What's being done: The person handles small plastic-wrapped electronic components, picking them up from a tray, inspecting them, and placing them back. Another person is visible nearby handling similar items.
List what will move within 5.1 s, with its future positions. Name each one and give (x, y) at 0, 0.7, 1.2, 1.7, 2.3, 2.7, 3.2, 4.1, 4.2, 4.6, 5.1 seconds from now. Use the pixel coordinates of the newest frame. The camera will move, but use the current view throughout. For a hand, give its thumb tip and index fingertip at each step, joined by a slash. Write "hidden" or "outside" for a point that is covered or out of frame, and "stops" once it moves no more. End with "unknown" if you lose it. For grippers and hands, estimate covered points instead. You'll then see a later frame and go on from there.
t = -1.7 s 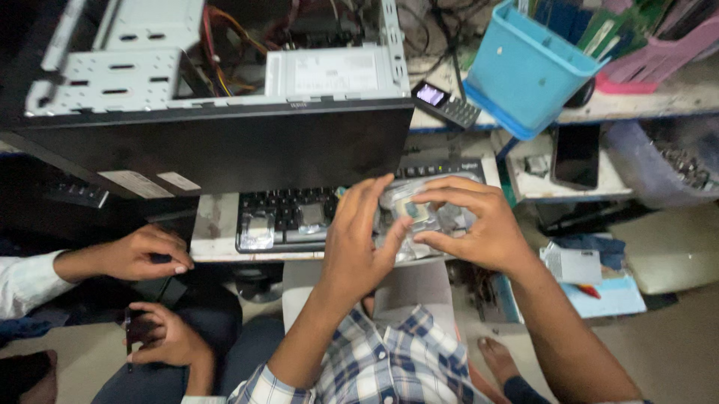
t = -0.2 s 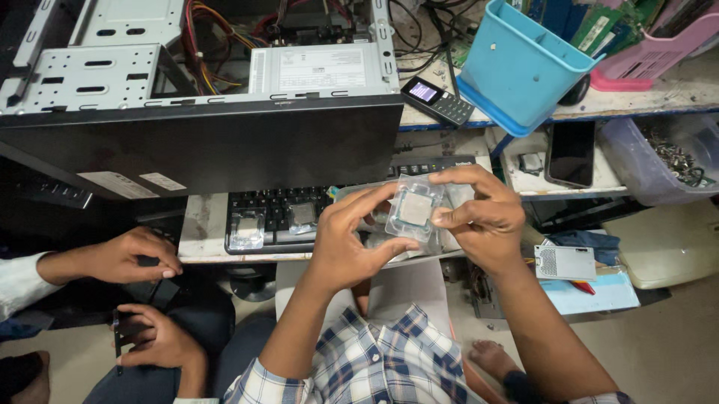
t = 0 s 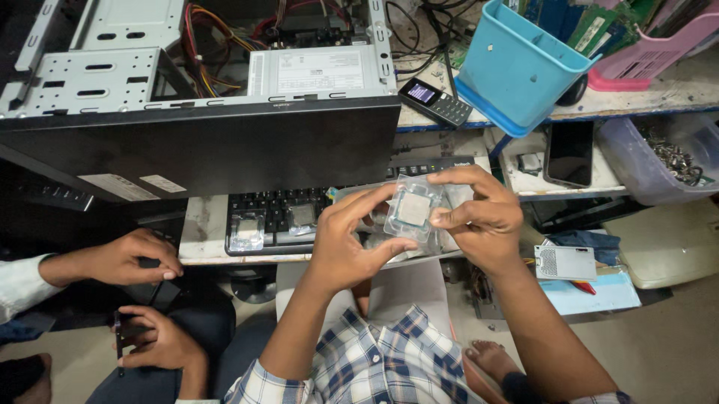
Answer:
clear plastic clamshell case: (412, 209) (412, 213) (405, 207) (413, 198) (403, 180) (405, 178) (412, 175) (418, 175) (422, 176) (422, 177) (420, 191)
square silver and green processor: (413, 209) (412, 214) (405, 210) (412, 205) (415, 199) (412, 200) (428, 196) (455, 186) (490, 159) (543, 165) (538, 164)
left hand: (416, 250)/(398, 186) (398, 223)/(401, 207) (379, 202)/(382, 179) (409, 231)/(405, 189) (401, 213)/(398, 206) (398, 214)/(393, 208) (394, 206)/(395, 198) (396, 209)/(395, 199) stops
right hand: (428, 220)/(436, 220) (416, 229)/(412, 185) (412, 230)/(414, 179) (423, 216)/(428, 163) (436, 197)/(438, 194) (437, 200)/(426, 194) (441, 189)/(440, 197) (478, 178)/(471, 184) (511, 154)/(506, 164) (552, 162)/(556, 161) (450, 202)/(449, 170)

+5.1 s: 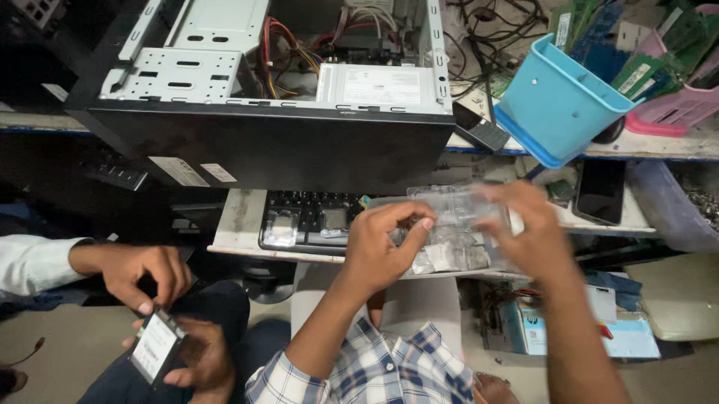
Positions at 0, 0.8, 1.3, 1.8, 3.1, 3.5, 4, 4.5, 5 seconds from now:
clear plastic clamshell case: (452, 206) (301, 219) hidden hidden hidden hidden hidden hidden hidden
processor in clear plastic case: hidden hidden hidden (412, 216) (425, 207) (425, 208) (426, 209) (425, 230) (435, 203)
left hand: (430, 222)/(432, 215) (301, 227)/(299, 224) (307, 217)/(292, 208) (406, 228)/(404, 215) (401, 210)/(399, 223) (400, 209)/(398, 222) (401, 209)/(398, 224) (415, 218)/(406, 221) (426, 234)/(415, 180)
right hand: (476, 221)/(479, 191) (449, 210)/(447, 200) (419, 261)/(418, 225) (432, 228)/(435, 218) (449, 223)/(447, 181) (448, 224)/(446, 181) (449, 225)/(446, 184) (436, 247)/(438, 208) (453, 211)/(459, 174)

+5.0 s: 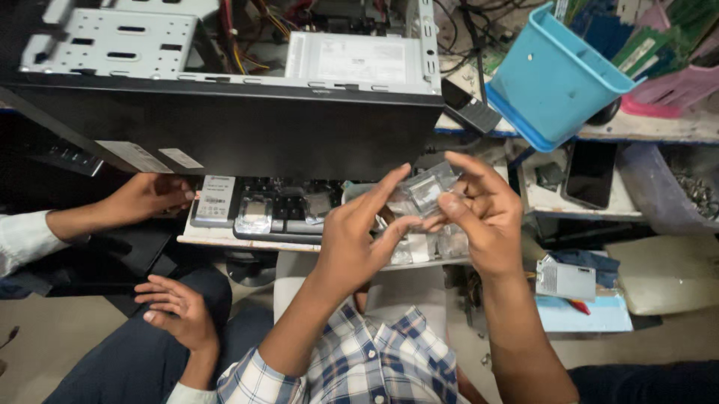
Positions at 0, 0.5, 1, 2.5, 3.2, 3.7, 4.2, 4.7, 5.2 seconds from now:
processor in clear plastic case: (427, 190) (423, 197) (424, 197) (409, 199) (371, 181) (374, 184) (376, 182) (401, 201) (427, 194)
left hand: (417, 224)/(406, 165) (416, 233)/(395, 182) (407, 227)/(396, 176) (385, 200)/(380, 198) (353, 190)/(354, 195) (354, 188)/(353, 193) (356, 188)/(355, 194) (384, 201)/(379, 196) (283, 215)/(262, 200)
right hand: (446, 198)/(453, 157) (443, 199)/(449, 158) (438, 204)/(454, 164) (451, 189)/(454, 180) (382, 242)/(403, 211) (382, 252)/(396, 205) (385, 250)/(396, 209) (411, 222)/(415, 176) (434, 190)/(432, 176)

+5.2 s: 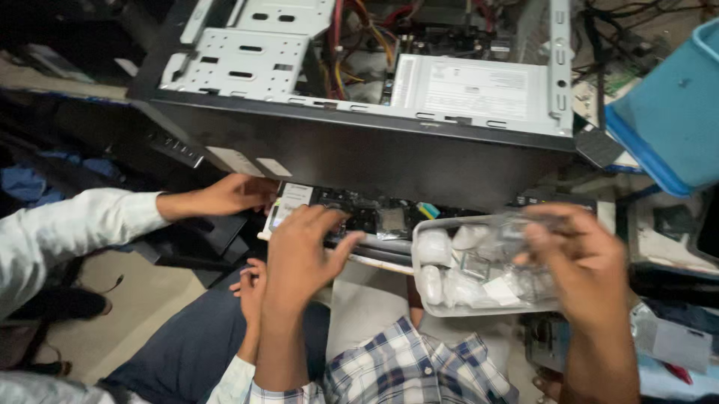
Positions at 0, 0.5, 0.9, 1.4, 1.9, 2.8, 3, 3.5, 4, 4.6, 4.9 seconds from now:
processor in clear plastic case: (519, 233) (502, 237) (505, 235) (501, 233) (502, 234) (513, 231) (511, 233) (509, 238) (516, 236) stops
processor in clear plastic case: (391, 221) (391, 246) (368, 249) (507, 378) (404, 256) (391, 223) stops
left hand: (362, 235)/(344, 217) (379, 277)/(386, 246) (338, 247)/(345, 247) (401, 351)/(414, 351) (396, 272)/(399, 261) (482, 248)/(482, 214) (478, 245)/(478, 240) (476, 247)/(478, 243) (471, 244)/(478, 226) (472, 238)/(480, 226) (479, 242)/(480, 240)
right hand: (528, 231)/(527, 215) (515, 236)/(513, 222) (519, 233)/(517, 218) (514, 229)/(514, 214) (519, 230)/(518, 215) (530, 246)/(531, 208) (527, 251)/(526, 213) (523, 254)/(522, 216) (535, 249)/(534, 216) stops

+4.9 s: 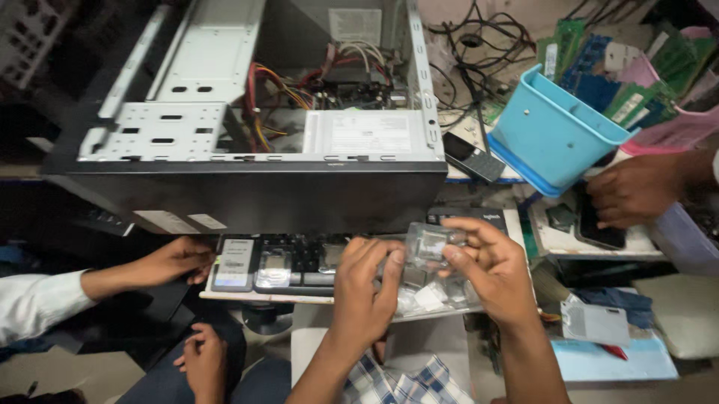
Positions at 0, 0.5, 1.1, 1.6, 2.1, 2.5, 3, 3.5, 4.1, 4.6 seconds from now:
processor in clear plastic case: hidden hidden hidden (410, 278) (414, 260) (421, 251) (429, 260) (429, 246) (430, 240) (432, 238)
bare square processor: hidden hidden hidden hidden (134, 310) (134, 310) (134, 310) (134, 310) (182, 278) (207, 284)
left hand: (399, 255)/(401, 253) (386, 257)/(390, 251) (369, 253)/(382, 244) (374, 258)/(385, 250) (393, 257)/(394, 248) (416, 270)/(404, 258) (410, 274)/(409, 254) (391, 262)/(387, 242) (146, 268)/(173, 257) (179, 275)/(201, 281)
right hand: (450, 252)/(445, 224) (443, 247)/(444, 221) (446, 268)/(432, 271) (405, 310)/(410, 267) (438, 249)/(438, 241) (446, 238)/(447, 233) (452, 240)/(443, 234) (456, 251)/(461, 239) (453, 250)/(449, 238) (454, 247)/(450, 235)

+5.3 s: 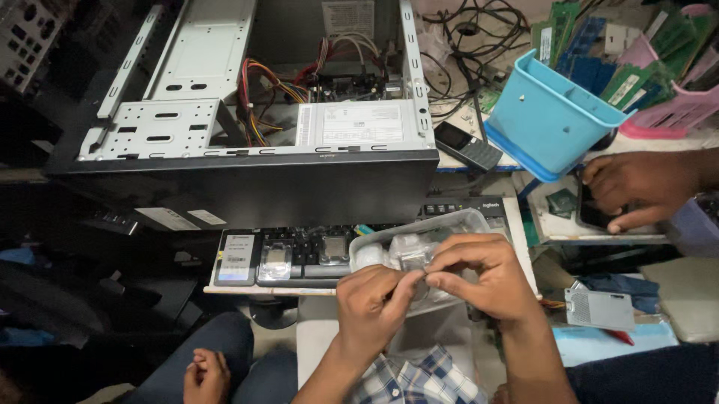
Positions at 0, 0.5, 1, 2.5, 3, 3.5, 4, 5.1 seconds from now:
processor in clear plastic case: (416, 267) (416, 261) (416, 249) (421, 246) (426, 247) (426, 249) (417, 251) (416, 257)
bare square processor: (312, 264) (419, 256) (537, 215) hidden hidden hidden hidden hidden
left hand: (417, 275)/(411, 282) (399, 264)/(382, 256) (398, 260)/(393, 269) (413, 272)/(409, 279) (398, 255)/(400, 267) stops
right hand: (433, 283)/(435, 270) (433, 288)/(437, 274) (523, 267)/(481, 215) (422, 279)/(432, 209) (441, 268)/(435, 222) (440, 269)/(437, 226) (436, 270)/(434, 225) (432, 283)/(432, 230)

